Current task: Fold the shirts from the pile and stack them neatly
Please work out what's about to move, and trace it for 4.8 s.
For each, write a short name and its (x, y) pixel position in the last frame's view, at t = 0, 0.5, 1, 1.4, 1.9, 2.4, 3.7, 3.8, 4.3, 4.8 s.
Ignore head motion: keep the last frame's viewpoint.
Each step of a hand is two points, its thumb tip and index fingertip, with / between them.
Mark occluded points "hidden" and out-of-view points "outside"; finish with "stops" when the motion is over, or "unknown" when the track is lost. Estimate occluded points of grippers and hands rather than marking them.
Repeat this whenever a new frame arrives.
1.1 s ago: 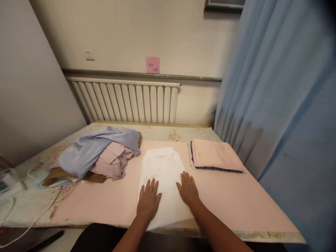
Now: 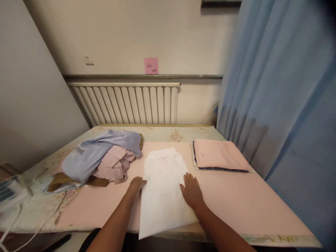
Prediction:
left hand: (146, 178)/(143, 177) (144, 179)/(143, 176) (154, 181)/(153, 173) (170, 196)/(172, 183) (165, 199)/(165, 186) (160, 201)/(160, 189) stops

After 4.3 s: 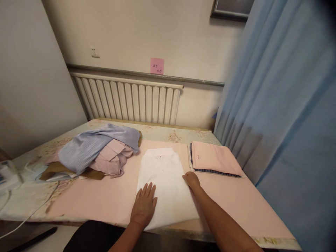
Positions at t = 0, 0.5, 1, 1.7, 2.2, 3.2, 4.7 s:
right hand: (183, 176)/(185, 175) (186, 176)/(185, 179) (186, 176)/(186, 179) (189, 186)/(187, 184) (195, 203)/(193, 199) (181, 198)/(179, 188) (175, 195)/(176, 184)

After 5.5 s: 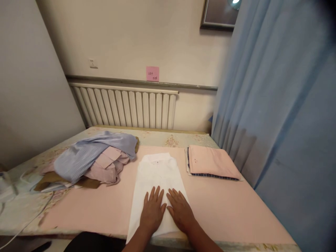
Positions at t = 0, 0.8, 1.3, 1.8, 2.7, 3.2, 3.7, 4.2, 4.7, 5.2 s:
left hand: (163, 203)/(164, 190) (148, 204)/(147, 191) (141, 211)/(142, 199) (125, 235)/(128, 240) (134, 238)/(131, 247) (131, 236)/(130, 248) (134, 235)/(133, 243) (134, 217)/(134, 222) unknown

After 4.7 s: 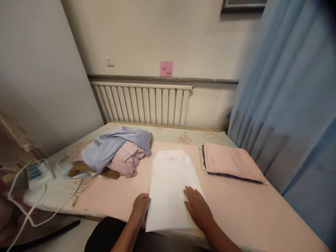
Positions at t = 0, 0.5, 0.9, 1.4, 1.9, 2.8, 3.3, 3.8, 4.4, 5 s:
right hand: (188, 201)/(184, 190) (188, 201)/(183, 190) (188, 201)/(183, 190) (189, 200)/(183, 189) (193, 204)/(189, 192) (218, 213)/(212, 206) (215, 215)/(213, 205) (215, 218)/(210, 207) (215, 215)/(209, 208) (215, 213)/(209, 208)

